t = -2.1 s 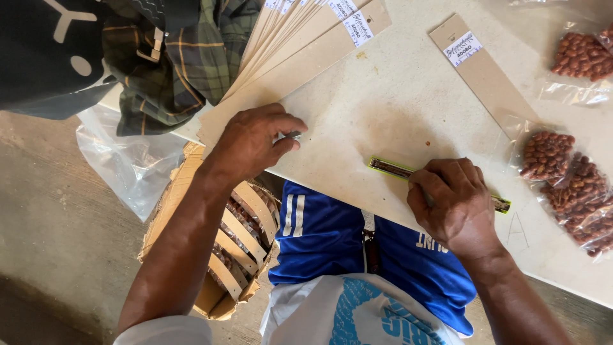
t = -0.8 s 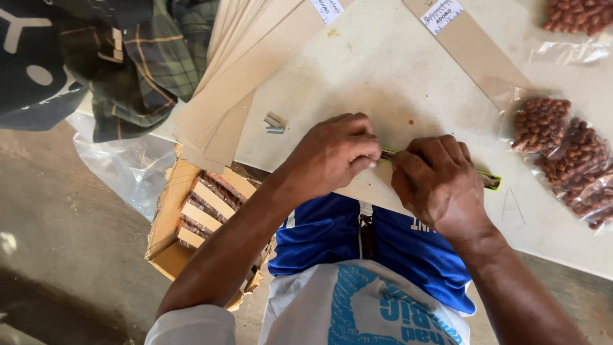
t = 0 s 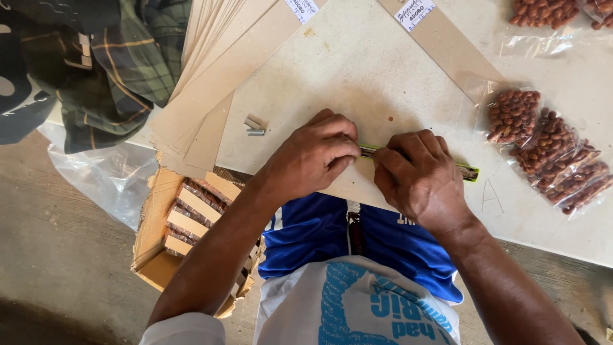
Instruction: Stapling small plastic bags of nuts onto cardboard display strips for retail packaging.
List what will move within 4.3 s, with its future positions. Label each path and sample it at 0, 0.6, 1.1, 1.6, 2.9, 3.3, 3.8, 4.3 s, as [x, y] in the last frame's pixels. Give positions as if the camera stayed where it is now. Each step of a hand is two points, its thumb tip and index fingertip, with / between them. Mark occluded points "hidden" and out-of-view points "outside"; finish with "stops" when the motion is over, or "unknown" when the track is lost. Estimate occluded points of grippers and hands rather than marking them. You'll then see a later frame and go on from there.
lime green stapler: [404, 160] [393, 161] [405, 163] [347, 145] [354, 135] stops
cardboard display strip with nut bags: [489, 91] [489, 91] [489, 91] [489, 91] [541, 109] [580, 122] [561, 130] [550, 126]
small bag of peanuts: [512, 115] [512, 115] [512, 115] [512, 115] [438, 164] [477, 174] [458, 182] [447, 179]
left hand: [355, 154]/[353, 158] [345, 157]/[346, 150] [350, 156]/[346, 148] [346, 152]/[334, 115] [465, 122]/[467, 121] [521, 145]/[510, 124] [515, 148]/[499, 108] [496, 143]/[482, 97]
right hand: [377, 157]/[380, 157] [384, 163]/[377, 150] [427, 176]/[430, 162] [386, 176]/[399, 128] [517, 137]/[510, 135] [530, 157]/[505, 141] [502, 157]/[494, 152] [491, 157]/[491, 169]

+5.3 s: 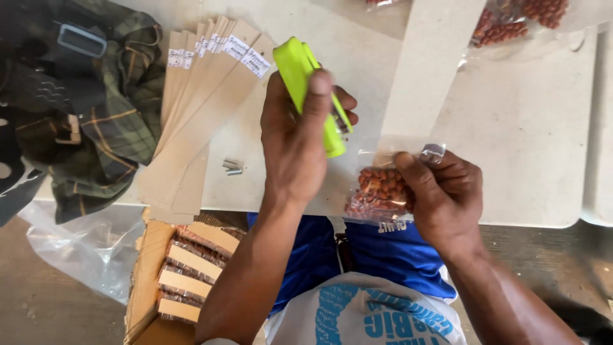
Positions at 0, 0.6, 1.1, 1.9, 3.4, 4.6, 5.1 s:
lime green stapler: [310, 96] [296, 93] [355, 100] [347, 92] [364, 83] [470, 114] [428, 111]
cardboard display strip with nut bags: [414, 110] [401, 113] [410, 122] [421, 107] [421, 96] [524, 82] [510, 82]
small bag of peanuts: hidden hidden hidden hidden hidden [504, 150] [452, 156]
left hand: [318, 83]/[321, 75] [332, 74]/[311, 71] [404, 87]/[368, 101] [401, 98]/[373, 89] [402, 54]/[398, 84] [501, 129]/[472, 115] [469, 119]/[442, 102]
right hand: [401, 156]/[410, 183] [391, 160]/[394, 181] [397, 160]/[395, 177] [411, 146]/[416, 168] [415, 142]/[407, 171] [503, 135]/[494, 143] [468, 133]/[469, 142]

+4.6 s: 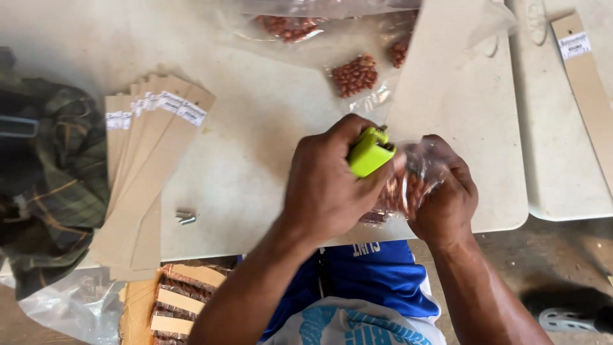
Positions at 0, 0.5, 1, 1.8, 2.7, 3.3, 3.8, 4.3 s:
lime green stapler: [370, 151] [325, 156] [324, 155] [266, 140] [294, 143] [308, 109] [382, 97] [370, 168]
cardboard display strip with nut bags: [421, 110] [390, 121] [384, 119] [400, 123] [370, 119] [357, 122] [487, 124] [425, 119]
small bag of peanuts: [407, 182] [366, 191] [366, 191] [376, 195] [350, 202] [334, 199] [427, 179] hidden
small bag of peanuts: [353, 77] [353, 77] [353, 77] [353, 77] hidden hidden hidden [422, 193]
left hand: [401, 163]/[374, 151] [364, 159]/[339, 145] [366, 157]/[340, 147] [304, 128]/[304, 117] [321, 101]/[305, 150] [323, 76]/[336, 102] [364, 79]/[373, 88] [399, 180]/[385, 158]
right hand: [425, 156]/[416, 166] [384, 163]/[385, 172] [382, 163]/[381, 170] [397, 168]/[407, 190] [368, 173]/[365, 185] [352, 170]/[348, 176] [470, 156]/[474, 176] [455, 147]/[418, 147]

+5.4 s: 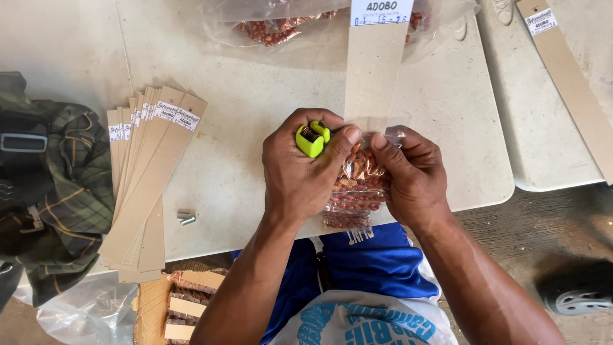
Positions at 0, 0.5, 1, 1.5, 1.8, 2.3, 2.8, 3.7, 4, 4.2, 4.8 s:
lime green stapler: [312, 139] [262, 147] [274, 98] [304, 97] [294, 109] [307, 103] [289, 83] [326, 46] [299, 171] [359, 127] [327, 122]
cardboard display strip with nut bags: [372, 105] [378, 108] [371, 112] [373, 112] [374, 114] [366, 118] [360, 107] [441, 94] [405, 104] [405, 90] [375, 110]
small bag of peanuts: [364, 165] [367, 156] [360, 163] [361, 167] [364, 170] [354, 175] [346, 167] [416, 138] hidden hidden hidden
small bag of peanuts: hidden hidden hidden hidden hidden hidden hidden hidden [372, 160] [391, 169] [360, 164]
left hand: [355, 131]/[342, 126] [228, 106]/[254, 116] [280, 65]/[284, 61] [300, 45]/[317, 69] [322, 83]/[305, 71] [315, 53]/[319, 101] [308, 36]/[317, 95] [353, 45]/[345, 36] [355, 171]/[346, 163] [374, 148]/[369, 119] [363, 123]/[348, 118]
right hand: [377, 139]/[374, 148] [382, 134]/[384, 144] [378, 139]/[380, 147] [377, 140]/[379, 154] [375, 140]/[375, 152] [366, 145]/[369, 163] [354, 139]/[352, 136] [453, 105]/[443, 118] [420, 114]/[427, 142] [398, 153]/[410, 138] [377, 133]/[382, 147]

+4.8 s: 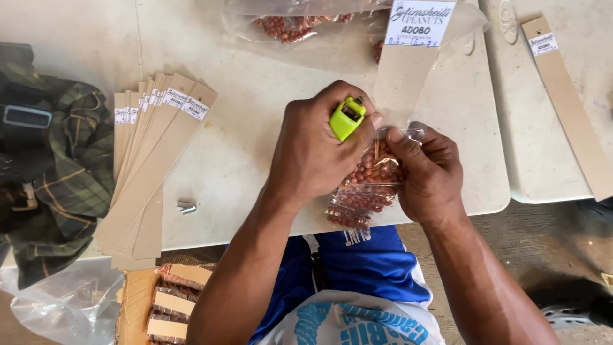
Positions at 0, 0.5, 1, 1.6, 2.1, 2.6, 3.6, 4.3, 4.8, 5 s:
lime green stapler: [347, 118] [338, 110] [274, 122] [325, 80] [296, 77] [382, 48] [340, 131] [349, 121] [335, 110] [333, 116]
cardboard display strip with nut bags: [393, 110] [401, 107] [401, 111] [381, 119] [365, 111] [471, 112] [421, 104] [394, 111] stops
small bag of peanuts: [374, 161] [379, 154] [383, 153] [356, 174] [351, 174] [443, 140] hidden hidden hidden hidden
small bag of peanuts: hidden hidden hidden hidden [418, 36] [418, 36] [409, 164] [382, 150] stops
left hand: [382, 120]/[367, 115] [376, 112]/[364, 106] [230, 72]/[266, 95] [346, 29]/[372, 65] [312, 34]/[330, 89] [398, 49]/[380, 38] [390, 178]/[393, 125] [381, 151]/[369, 92] [382, 117]/[356, 90] [382, 118]/[352, 95]
right hand: [390, 133]/[395, 148] [398, 130]/[398, 140] [402, 127]/[410, 144] [374, 144]/[371, 157] [361, 142]/[355, 153] [478, 122]/[478, 130] [421, 138]/[423, 142] [402, 126]/[397, 144] [390, 129]/[398, 135] [393, 125]/[404, 137]

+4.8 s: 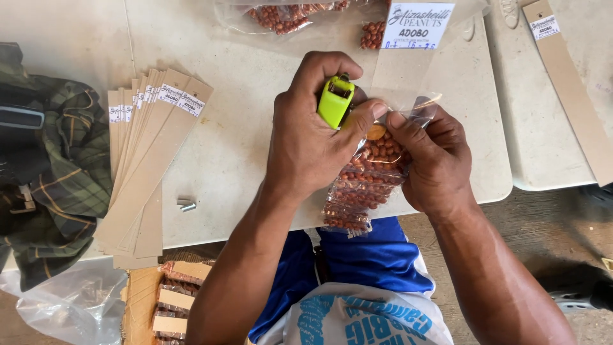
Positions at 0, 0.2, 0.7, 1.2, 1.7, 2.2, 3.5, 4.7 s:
lime green stapler: [335, 102] [333, 108] [246, 133] [234, 129] [336, 65] [322, 43] [319, 119] [284, 204]
cardboard display strip with nut bags: [393, 101] [396, 101] [395, 101] [393, 102] [392, 103] [387, 101] [435, 89] [434, 101]
small bag of peanuts: [383, 142] [384, 143] [381, 142] [379, 145] [379, 150] [374, 150] [447, 81] [449, 79]
left hand: [383, 107]/[356, 80] [383, 109]/[352, 86] [193, 101]/[239, 108] [232, 101]/[256, 97] [370, 23]/[378, 32] [358, 8]/[364, 45] [339, 122]/[326, 94] [366, 212]/[370, 147]
right hand: [392, 120]/[400, 126] [394, 116]/[406, 128] [395, 115]/[414, 131] [392, 118]/[410, 134] [385, 117]/[397, 142] [380, 112]/[390, 138] [478, 61]/[457, 58] [484, 55]/[457, 42]

